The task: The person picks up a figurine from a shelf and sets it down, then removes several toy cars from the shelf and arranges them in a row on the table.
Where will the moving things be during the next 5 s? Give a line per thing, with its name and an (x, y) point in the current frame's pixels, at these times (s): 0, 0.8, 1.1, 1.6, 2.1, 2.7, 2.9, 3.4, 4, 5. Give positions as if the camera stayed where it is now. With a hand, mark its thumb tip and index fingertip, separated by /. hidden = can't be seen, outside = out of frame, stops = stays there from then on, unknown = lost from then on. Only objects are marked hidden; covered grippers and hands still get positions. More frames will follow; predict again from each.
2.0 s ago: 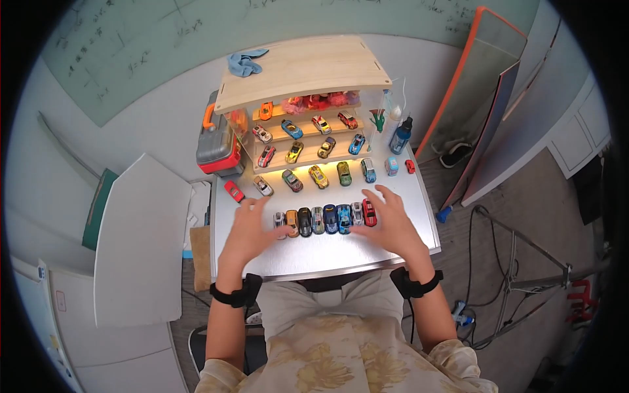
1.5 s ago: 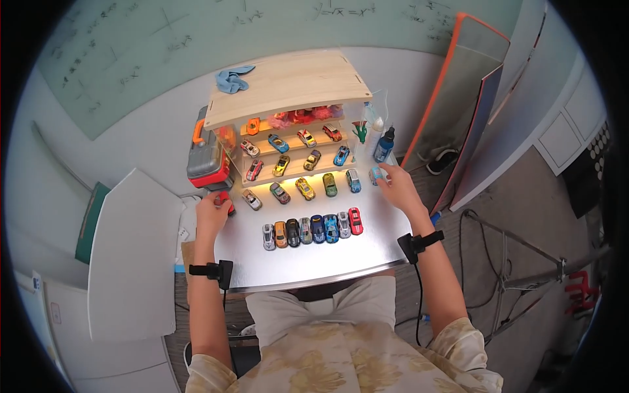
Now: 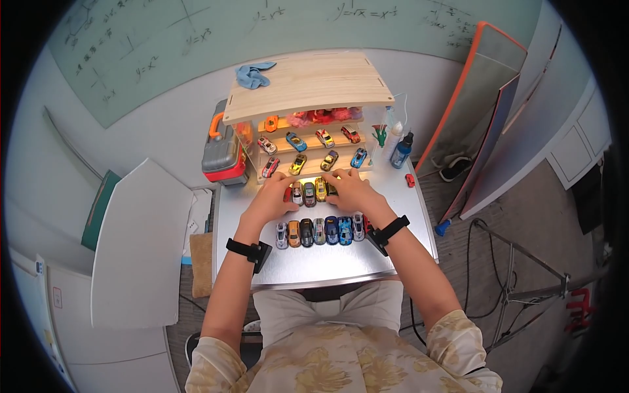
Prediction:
right hand: (330, 202)/(325, 176) (326, 207)/(324, 178) (327, 208)/(325, 178) (327, 210)/(326, 180) (337, 210)/(331, 175) (351, 207)/(346, 177) (351, 206)/(346, 177) (348, 206)/(342, 176) (337, 207)/(335, 176) (352, 206)/(349, 176)

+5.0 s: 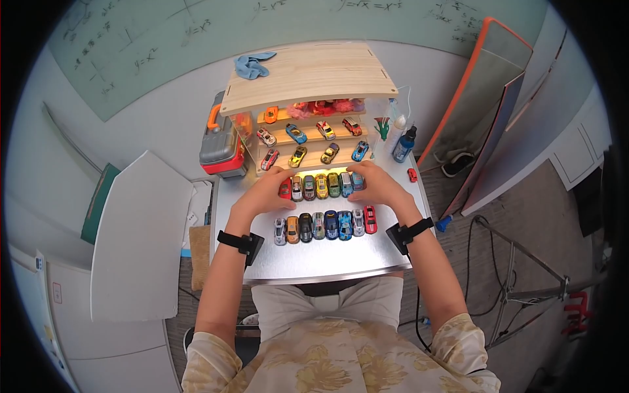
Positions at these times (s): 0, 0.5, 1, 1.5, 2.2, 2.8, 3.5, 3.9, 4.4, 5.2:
red toy van: (285, 189) (285, 188) (286, 189) (287, 194) (284, 192) (284, 190) (285, 188) (286, 225) (284, 193) (283, 190)
dark gray toy car: (309, 188) (309, 188) (308, 193) (310, 199) (310, 194) (310, 192) (310, 190) (312, 227) (310, 197) (307, 186)
yellow toy car: (321, 186) (320, 186) (321, 192) (321, 197) (322, 194) (320, 189) (321, 189) (324, 225) (322, 196) (319, 182)
green toy car: (333, 184) (332, 184) (333, 190) (334, 195) (332, 191) (332, 187) (331, 187) (337, 222) (333, 195) (331, 179)
gray-green toy car: (318, 225) (318, 225) (318, 225) (318, 225) (319, 220) (318, 218) (318, 215) (322, 254) (319, 222) (317, 214)
dark blue toy car: (331, 224) (331, 224) (331, 224) (331, 224) (332, 222) (331, 218) (331, 217) (335, 255) (332, 225) (329, 205)
bright blue toy race car: (345, 225) (345, 225) (345, 225) (345, 225) hidden hidden hidden hidden hidden (340, 207)
left hand: (293, 208)/(295, 172) (297, 206)/(294, 177) (298, 196)/(293, 183) (300, 203)/(293, 189) (322, 226)/(317, 196) unknown
right hand: (353, 201)/(350, 169) (351, 198)/(348, 172) (349, 185)/(349, 178) (349, 190)/(350, 183) (333, 217)/(336, 191) (331, 210)/(334, 183) (331, 209)/(334, 183) (335, 249)/(340, 219) (333, 219)/(336, 192) (328, 211)/(331, 180)

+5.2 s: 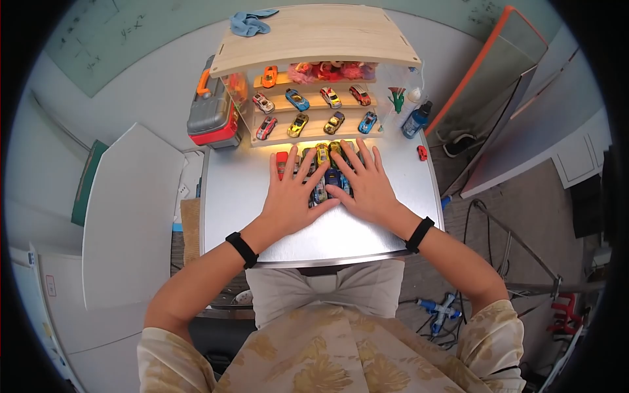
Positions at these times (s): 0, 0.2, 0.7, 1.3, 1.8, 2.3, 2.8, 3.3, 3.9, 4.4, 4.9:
silver and blue toy race car: (323, 287) (323, 287) (323, 287) (323, 287) (323, 287) (324, 294) (317, 290) (263, 214) (277, 206) (276, 194) (276, 192)
orange toy car: (292, 209) (292, 209) (292, 209) (292, 209) (292, 209) (292, 209) (292, 209) (292, 209) (292, 206) (291, 191) (291, 192)
left hand: (335, 203)/(326, 162) (335, 208)/(327, 165) (331, 201)/(324, 165) (322, 207)/(309, 164) (298, 237)/(278, 215) (300, 254)/(284, 237) (316, 300)/(303, 273) (271, 221)/(257, 214) (291, 226)/(274, 199) (286, 211)/(272, 185) (284, 212)/(268, 186)
right hand: (331, 188)/(336, 153) (331, 191)/(336, 155) (332, 190)/(336, 157) (348, 185)/(357, 149) (369, 244)/(376, 224) (327, 297)/(327, 287) (320, 290)/(322, 277) (376, 207)/(381, 192) (314, 245)/(314, 234) (307, 236)/(306, 223) (356, 215)/(358, 198)

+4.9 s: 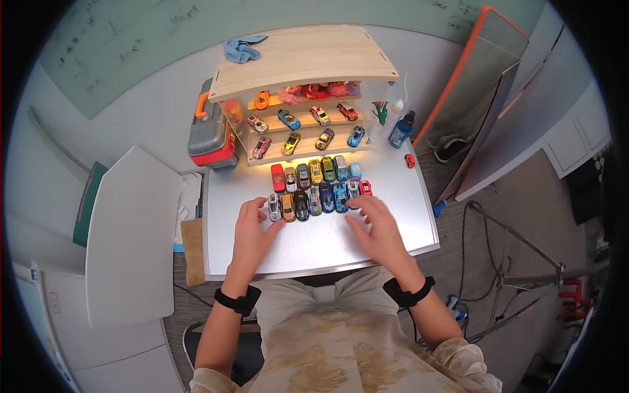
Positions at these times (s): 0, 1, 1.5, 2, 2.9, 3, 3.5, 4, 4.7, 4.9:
light blue toy van: (355, 171) (355, 171) (355, 171) (355, 171) (355, 171) (355, 171) (355, 171) (355, 171) (360, 185) (370, 181)
silver and blue toy race car: (274, 206) (276, 210) (276, 211) (273, 204) (274, 213) (275, 213) (275, 219) hidden hidden hidden
orange toy car: (288, 206) (288, 207) (288, 208) (287, 204) (290, 212) (290, 212) (287, 220) (292, 231) stops
black toy car: (302, 204) (302, 206) (302, 206) (302, 204) (305, 213) (305, 214) (303, 224) stops
gray-green toy car: (314, 200) (314, 200) (315, 201) (315, 200) (315, 208) (316, 209) (316, 215) stops
dark blue toy car: (327, 196) (327, 196) (326, 197) (326, 197) (328, 207) (328, 208) (329, 215) stops
bright blue toy race car: (340, 197) (340, 197) (340, 196) (341, 194) (343, 205) (342, 205) (344, 214) stops
silver toy car: (353, 192) (354, 194) (354, 194) hidden hidden hidden (356, 209) (357, 215) stops
red toy sports car: (366, 189) (366, 195) (366, 196) (366, 188) (369, 200) (369, 200) (370, 208) (369, 215) stops
left hand: (282, 225)/(266, 201) (296, 221)/(275, 199) (297, 223)/(277, 201) (323, 229)/(314, 201) (326, 238)/(318, 209) (325, 239)/(317, 211) (323, 247)/(312, 218) (315, 240)/(297, 207) (315, 241)/(280, 201) (315, 240)/(280, 201)
right hand: (350, 222)/(350, 207) (357, 210)/(367, 186) (357, 214)/(365, 191) (333, 223)/(333, 195) (332, 235)/(333, 208) (333, 236)/(333, 208) (340, 244)/(340, 216) (358, 231)/(370, 201) (360, 195)/(357, 176) (369, 186)/(370, 170)

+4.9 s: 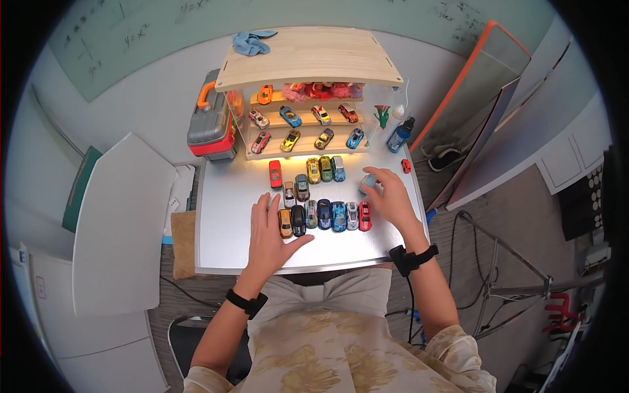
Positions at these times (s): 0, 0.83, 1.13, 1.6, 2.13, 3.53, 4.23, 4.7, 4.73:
light blue toy van: (368, 182) (383, 181) (376, 175) (365, 156) stops
silver toy car: (352, 215) (352, 215) (352, 215) (352, 215) (352, 215) (352, 215) (373, 224) (413, 197) (412, 196)
red toy sports car: (365, 216) (365, 216) (365, 216) (365, 216) (367, 213) (386, 187) stops
right hand: (366, 188)/(367, 172) (381, 180)/(390, 176) (379, 181)/(386, 172) (367, 203)/(370, 184) (369, 230)/(365, 196) (373, 223)/(377, 196) (375, 235)/(381, 220) (412, 205)/(420, 196) (410, 203)/(419, 195)

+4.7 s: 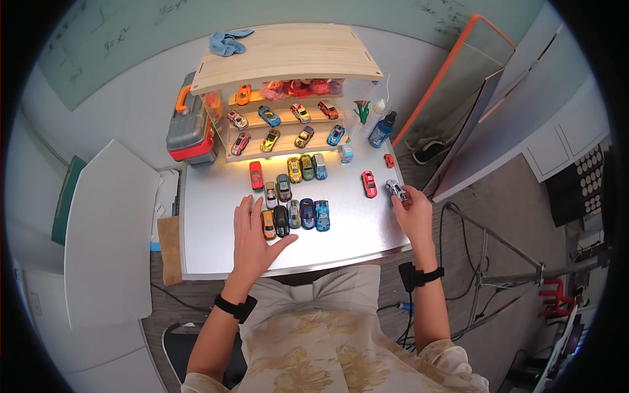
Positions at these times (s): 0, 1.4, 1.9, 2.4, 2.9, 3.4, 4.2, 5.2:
white toy car: (271, 195) (271, 195) (271, 195) (271, 195) (271, 195) (271, 195) (274, 211) (273, 210)
yellow toy car: (294, 169) (294, 169) (294, 169) (294, 169) (294, 169) (294, 169) (294, 169) (308, 205)
orange toy car: (268, 224) (268, 224) (268, 224) (268, 224) (268, 224) (270, 237) hidden hidden
black toy car: (281, 220) (281, 220) (281, 220) (281, 220) (281, 220) (282, 229) (282, 238) (281, 237)
gray-green toy car: (294, 214) (294, 214) (294, 214) (294, 214) (294, 214) (295, 224) stops
dark blue toy car: (308, 213) (308, 213) (308, 213) (308, 213) (307, 215) (311, 228) (328, 196) hidden
bright blue toy race car: (322, 215) (352, 189) (351, 186) (350, 183) stops
silver toy car: (396, 191) (380, 181) stops
right hand: (395, 198)/(403, 190) (355, 206)/(365, 190) (322, 185)/(324, 160) (337, 170)/(327, 152) (307, 206)/(303, 184) (308, 238)/(301, 211) (332, 210)/(324, 192) (317, 210)/(319, 195)

